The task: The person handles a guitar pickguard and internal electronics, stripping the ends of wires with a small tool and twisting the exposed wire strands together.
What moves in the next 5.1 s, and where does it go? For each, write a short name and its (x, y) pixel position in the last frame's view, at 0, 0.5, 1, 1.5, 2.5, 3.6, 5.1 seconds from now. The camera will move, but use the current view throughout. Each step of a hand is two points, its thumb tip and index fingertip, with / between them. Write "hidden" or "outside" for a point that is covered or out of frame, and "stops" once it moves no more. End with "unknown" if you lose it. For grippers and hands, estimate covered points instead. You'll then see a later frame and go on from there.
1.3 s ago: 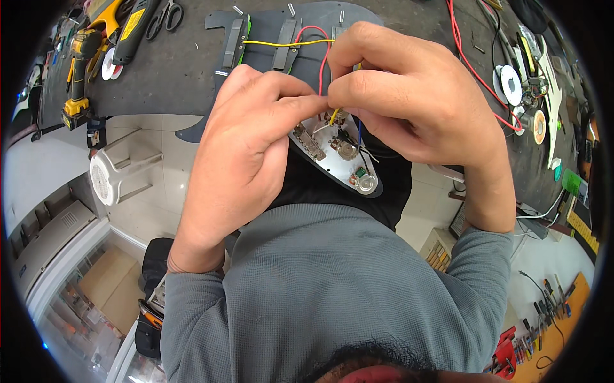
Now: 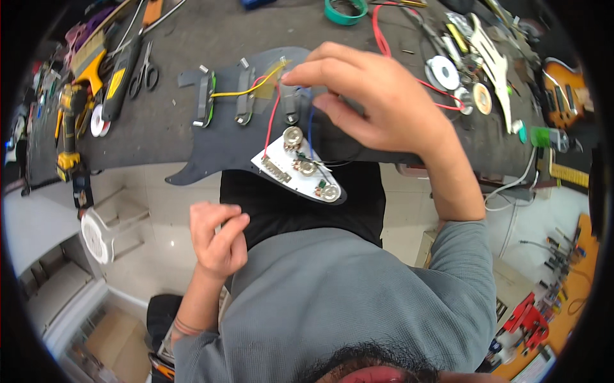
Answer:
white spool of red wire: (100, 121) (100, 121) (100, 121) (100, 121) (90, 146) hidden (113, 256)
yellow pickup wire: (261, 83) (237, 43) stops
left hand: (232, 221)/(242, 216) (246, 229)/(248, 212) (250, 226)/(252, 210) (254, 226)/(252, 216) (87, 151)/(93, 147) unknown
right hand: (327, 102)/(297, 84) (462, 144)/(464, 137) (455, 133)/(458, 125) (458, 133)/(460, 125) (467, 140)/(476, 132) (94, 198)/(74, 150) (263, 160)/(269, 149)

